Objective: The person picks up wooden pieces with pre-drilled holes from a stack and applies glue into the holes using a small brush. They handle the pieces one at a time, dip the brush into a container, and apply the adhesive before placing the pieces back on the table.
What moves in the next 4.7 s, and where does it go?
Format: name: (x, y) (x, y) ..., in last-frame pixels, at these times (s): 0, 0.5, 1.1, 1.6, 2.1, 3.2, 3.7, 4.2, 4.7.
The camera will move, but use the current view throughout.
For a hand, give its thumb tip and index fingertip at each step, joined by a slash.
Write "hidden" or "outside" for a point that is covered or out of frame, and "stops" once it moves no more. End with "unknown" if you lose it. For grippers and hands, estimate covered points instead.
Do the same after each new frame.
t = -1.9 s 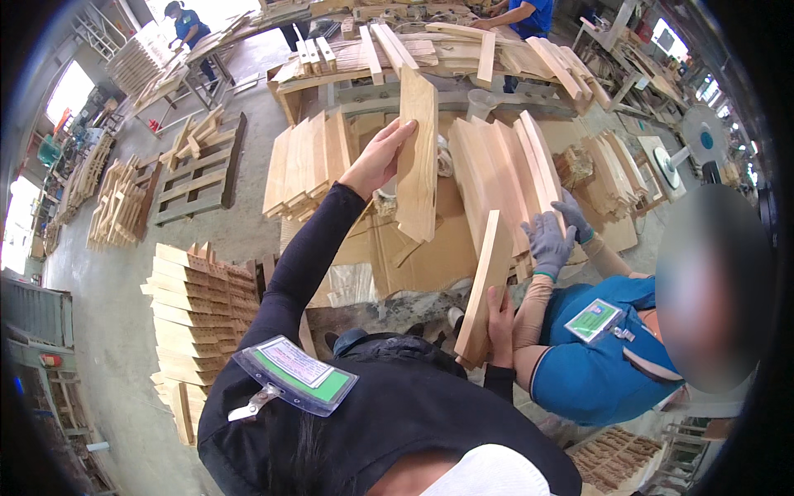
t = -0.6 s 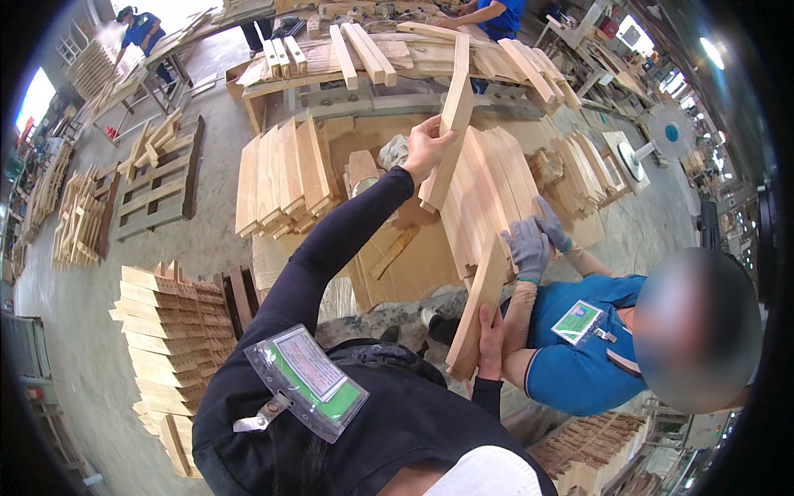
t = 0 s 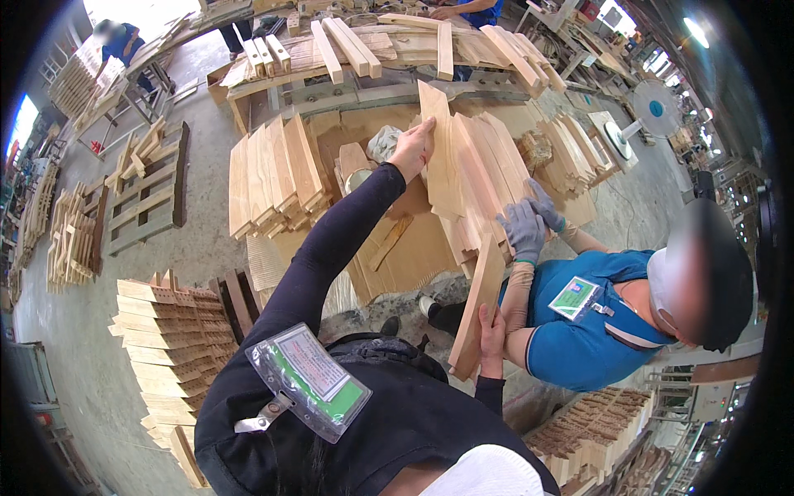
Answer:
short angled wooden plank with slot: (440, 149) (439, 169) (443, 166) (439, 158) (438, 163) (442, 214) (322, 240) (206, 278) (199, 336)
short angled wooden plank: (478, 306) (476, 315) (459, 316) (454, 314) (455, 317) (463, 324) (420, 293) (337, 281) (292, 306)
left hand: (433, 120)/(438, 124) (440, 130)/(453, 144) (438, 144)/(438, 144) (434, 137)/(433, 136) (432, 140)/(433, 137) (441, 168)/(454, 182) (318, 208)/(337, 196) (217, 274)/(205, 246) (208, 330)/(212, 320)
right hand: (482, 308)/(480, 298) (480, 314)/(479, 305) (462, 314)/(465, 305) (457, 311)/(461, 300) (458, 314)/(465, 302) (468, 324)/(466, 317) (428, 292)/(424, 286) (337, 281)/(339, 269) (285, 303)/(290, 295)

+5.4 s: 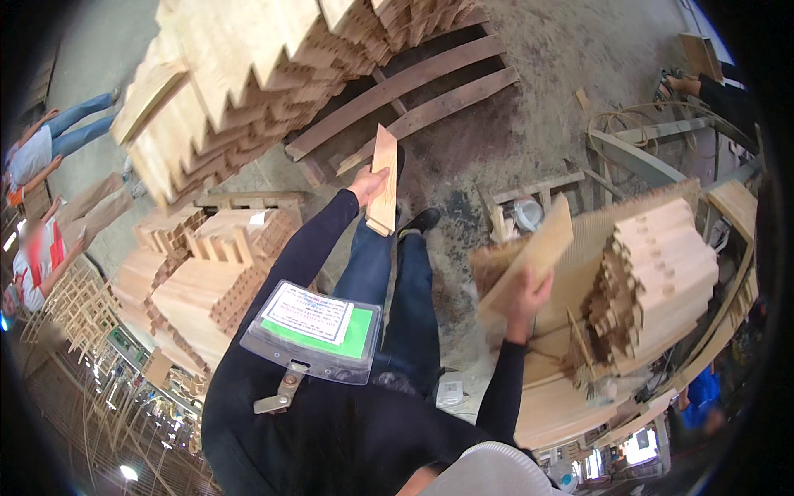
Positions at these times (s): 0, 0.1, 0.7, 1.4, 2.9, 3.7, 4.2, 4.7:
short angled wooden plank with slot: (383, 180) (397, 152) (460, 73) stops
short angled wooden plank: (527, 260) (532, 272) (535, 298) (532, 246) (564, 321) (579, 401) (670, 376) (671, 334)
short angled wooden plank with chalk mark: (149, 103) (149, 103) (149, 103) (135, 111) (533, 293) (598, 405) (686, 381) (686, 335)
left hand: (391, 167)/(387, 166) (400, 149)/(392, 147) (430, 129)/(428, 124) (178, 108)/(167, 89) (496, 128)/(560, 169) (516, 389)/(599, 348) (640, 355)/(698, 311) (637, 300)/(684, 294)
right hand: (527, 269)/(540, 260) (529, 282)/(544, 272) (527, 309)/(543, 297) (542, 231)/(547, 228) (570, 308)/(567, 266) (572, 359)/(582, 322) (585, 431)/(614, 407) (540, 403)/(551, 387)

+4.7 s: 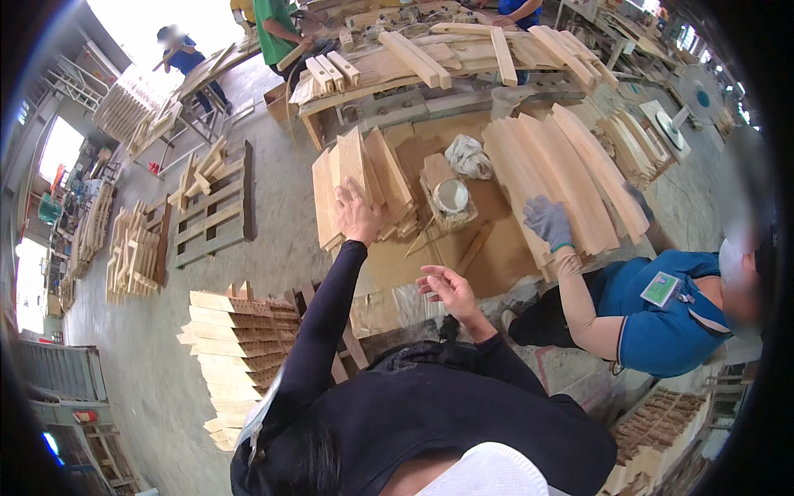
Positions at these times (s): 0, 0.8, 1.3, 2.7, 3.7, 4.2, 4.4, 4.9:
pair of long wooden pieces with drilled holes: hidden hidden hidden (553, 185) (398, 232) (370, 244) (362, 239) (331, 253)
left hand: (374, 208)/(344, 179) (369, 205)/(343, 177) (372, 209)/(345, 180) (373, 204)/(345, 177) (393, 240)/(394, 227) (373, 240)/(344, 226) (367, 240)/(337, 226) (351, 258)/(341, 233)
right hand: (431, 279)/(424, 269) (548, 173)/(552, 166) (540, 173)/(562, 160) (544, 196)/(567, 166) (422, 282)/(416, 255) (389, 280)/(392, 250) (386, 286)/(391, 248) (395, 278)/(386, 246)

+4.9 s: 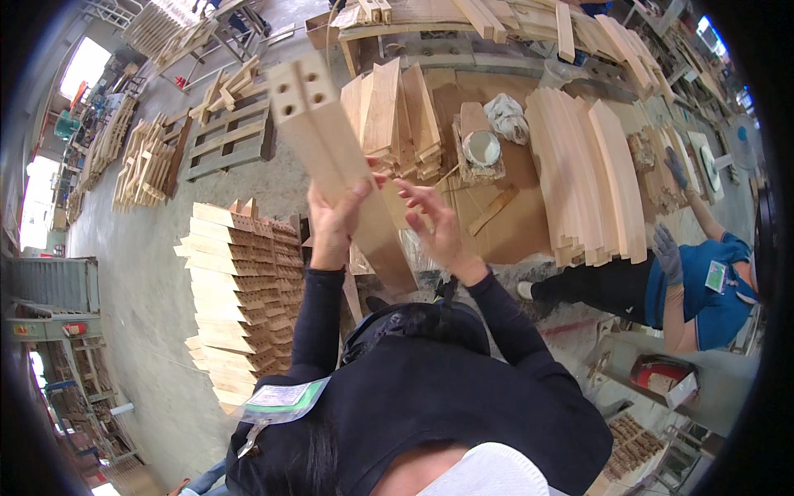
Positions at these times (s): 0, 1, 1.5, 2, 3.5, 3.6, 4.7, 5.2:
pair of long wooden pieces with drilled holes: (341, 174) (350, 203) (379, 206) (370, 204) (396, 205) (394, 205) stops
thin wooden glue brush: (444, 177) (482, 198) (525, 154) (518, 165) (460, 119) (458, 124) (456, 118) (455, 164)
left hand: (361, 181)/(356, 155) (372, 230)/(359, 192) (399, 240)/(389, 203) (393, 239)/(384, 203) (406, 237)/(394, 188) (405, 237)/(393, 190) (409, 237)/(397, 192) (402, 232)/(391, 186)
right hand: (405, 216)/(403, 180) (477, 204)/(473, 193) (520, 149)/(518, 150) (508, 160)/(504, 160) (476, 120)/(472, 118) (473, 127)/(471, 126) (476, 111)/(480, 121) (477, 153)/(482, 165)

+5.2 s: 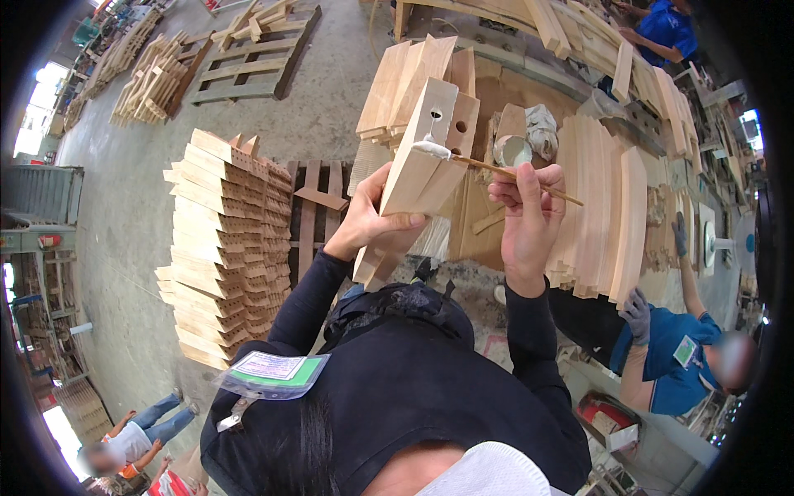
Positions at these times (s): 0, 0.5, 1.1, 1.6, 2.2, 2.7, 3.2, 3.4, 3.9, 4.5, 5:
pair of long wooden pieces with drilled holes: (418, 184) (424, 186) (423, 175) (422, 177) (427, 180) (375, 149) (348, 166) (342, 159) (340, 133) (342, 153) (352, 158)
thin wooden glue brush: (500, 171) (515, 118) (544, 115) (537, 91) (544, 79) (592, 105) (560, 170) (549, 175) (544, 178) (538, 177) (534, 184)
left hand: (422, 222)/(419, 168) (427, 225)/(424, 174) (432, 210)/(425, 163) (431, 213)/(424, 163) (432, 219)/(427, 173) (386, 168)/(388, 138) (346, 149)/(368, 146) (338, 141)/(360, 141) (358, 162)/(351, 134) (355, 188)/(367, 155) (353, 173)/(372, 153)
right hand: (528, 170)/(527, 182) (543, 119)/(539, 130) (524, 111)/(532, 106) (518, 85)/(531, 86) (509, 79)/(521, 77) (615, 112)/(608, 107) (563, 165)/(562, 167) (549, 168)/(549, 171) (542, 171)/(542, 175) (532, 168)/(532, 176) (540, 181)/(535, 181)

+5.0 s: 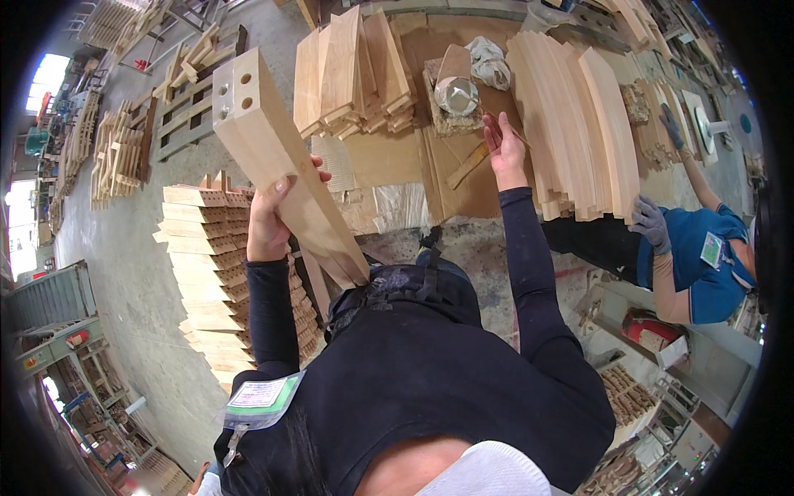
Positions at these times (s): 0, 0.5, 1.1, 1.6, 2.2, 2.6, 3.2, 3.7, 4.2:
pair of long wooden pieces with drilled holes: (283, 167) (311, 160) (329, 153) (345, 152) (343, 153) (350, 156) (344, 154) (353, 157) (352, 153)
thin wooden glue brush: (496, 119) (503, 117) (489, 66) (438, 40) (445, 101) (440, 53) (450, 93) (473, 40) (448, 17)
left hand: (284, 183)/(305, 154) (319, 176)/(334, 151) (346, 184)/(347, 152) (354, 194)/(356, 157) (352, 194)/(352, 156) (358, 200)/(355, 157) (354, 195)/(352, 153) (362, 201)/(357, 153) (365, 193)/(354, 145)
right hand: (501, 115)/(497, 116) (511, 121)/(507, 118) (523, 71)/(510, 70) (472, 35)/(467, 37) (481, 91)/(490, 104) (474, 39)/(481, 59) (488, 75)/(500, 97) (476, 18)/(482, 32) (434, 6)/(446, 1)

